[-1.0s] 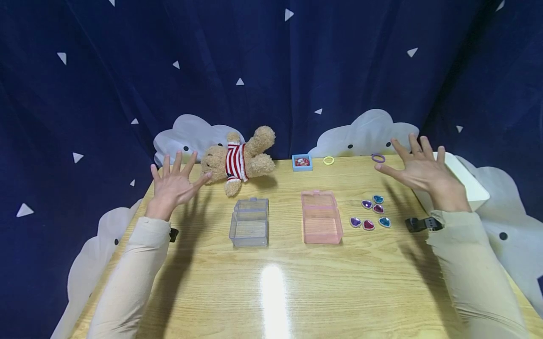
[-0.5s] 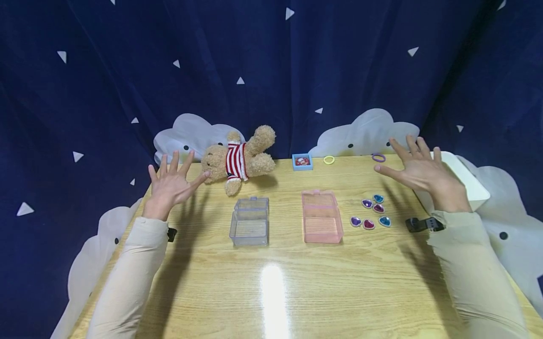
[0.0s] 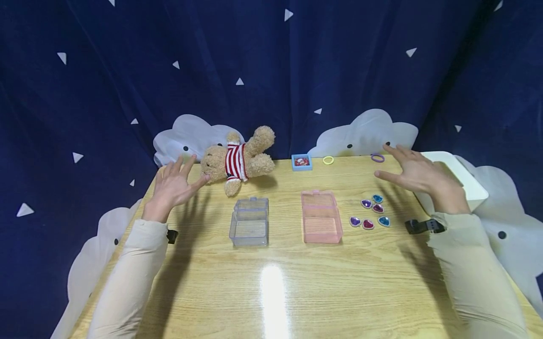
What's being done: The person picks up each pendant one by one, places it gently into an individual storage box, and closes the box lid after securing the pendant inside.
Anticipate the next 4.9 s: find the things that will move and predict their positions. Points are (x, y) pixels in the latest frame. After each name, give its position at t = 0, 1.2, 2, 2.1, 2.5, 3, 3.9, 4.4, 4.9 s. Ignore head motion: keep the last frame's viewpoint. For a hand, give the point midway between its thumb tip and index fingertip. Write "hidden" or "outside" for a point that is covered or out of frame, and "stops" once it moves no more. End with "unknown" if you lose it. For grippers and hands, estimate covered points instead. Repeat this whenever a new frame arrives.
left hand: (204, 165) (230, 183) (271, 199) (277, 202) (295, 209) (310, 218) stops
right hand: (382, 158) (374, 179) (371, 193) (371, 194) (369, 198) (367, 201) (366, 204) stops

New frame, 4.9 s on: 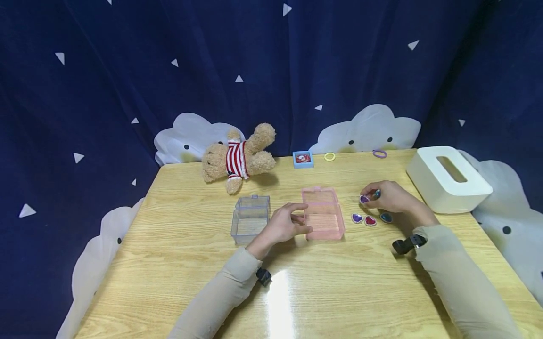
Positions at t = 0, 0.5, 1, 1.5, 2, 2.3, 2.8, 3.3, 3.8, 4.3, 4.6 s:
purple heart pendant: (364, 199) (357, 196) (342, 203) (328, 213) (327, 221) (326, 223) stops
right hand: (364, 200) (358, 198) (343, 205) (330, 214) (327, 222) (327, 225) (329, 226) (329, 220) (342, 199) (365, 189) (374, 188)

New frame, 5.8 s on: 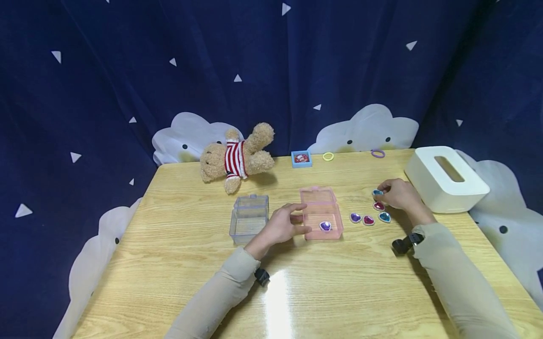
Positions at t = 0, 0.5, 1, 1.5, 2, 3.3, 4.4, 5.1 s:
blue heart pendant: (378, 193) (371, 191) (358, 192) (343, 199) (330, 210) (314, 220) stops
right hand: (379, 194) (372, 192) (359, 193) (345, 201) (331, 212) (327, 222) (349, 203) (354, 216)

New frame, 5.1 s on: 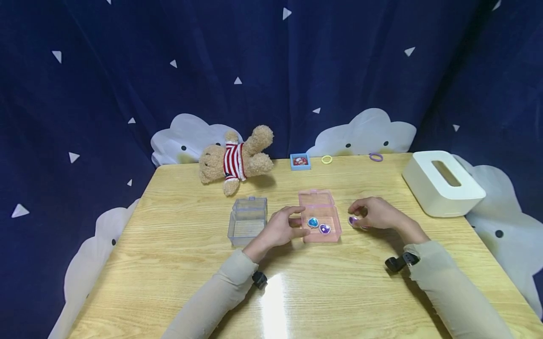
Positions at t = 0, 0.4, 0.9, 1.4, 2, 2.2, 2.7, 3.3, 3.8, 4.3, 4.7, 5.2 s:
purple heart pendant: (353, 220) (353, 221) (353, 220) (352, 220) (351, 218) (350, 214) (340, 211) (328, 220) (326, 223) stops
right hand: (352, 219) (355, 223) (353, 222) (352, 223) (352, 220) (351, 215) (340, 213) (329, 221) (327, 224) (327, 223) (329, 220) (339, 208)

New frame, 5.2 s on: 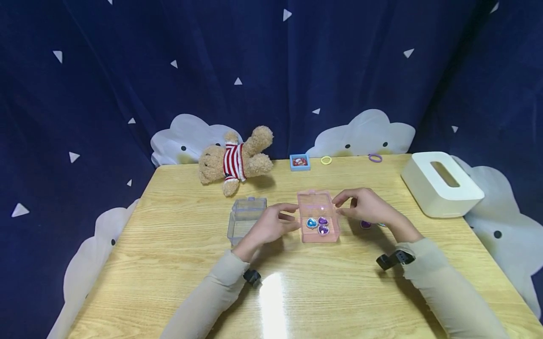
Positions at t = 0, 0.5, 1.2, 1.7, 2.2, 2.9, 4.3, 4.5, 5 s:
magenta heart pendant: (376, 210) (376, 210) (376, 210) (376, 209) (376, 208) (375, 209) (349, 198) (336, 200) (307, 205)
left hand: (301, 216) (278, 210) (246, 214) (233, 218) (236, 223) stops
right hand: (338, 208) (349, 201) (365, 198) (372, 203) (374, 208) (375, 210) (350, 200) (338, 203) (309, 208)

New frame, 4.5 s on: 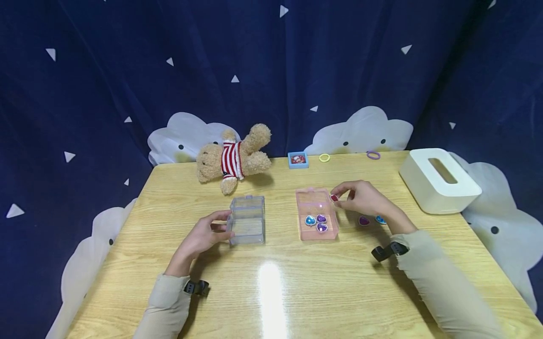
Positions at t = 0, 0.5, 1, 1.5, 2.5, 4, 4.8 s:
magenta heart pendant: (334, 198) (305, 203) (280, 212) (259, 217) (251, 227) (254, 233) (254, 233)
right hand: (337, 200) (307, 206) (282, 213) (262, 219) (252, 230) (260, 220) (293, 207)

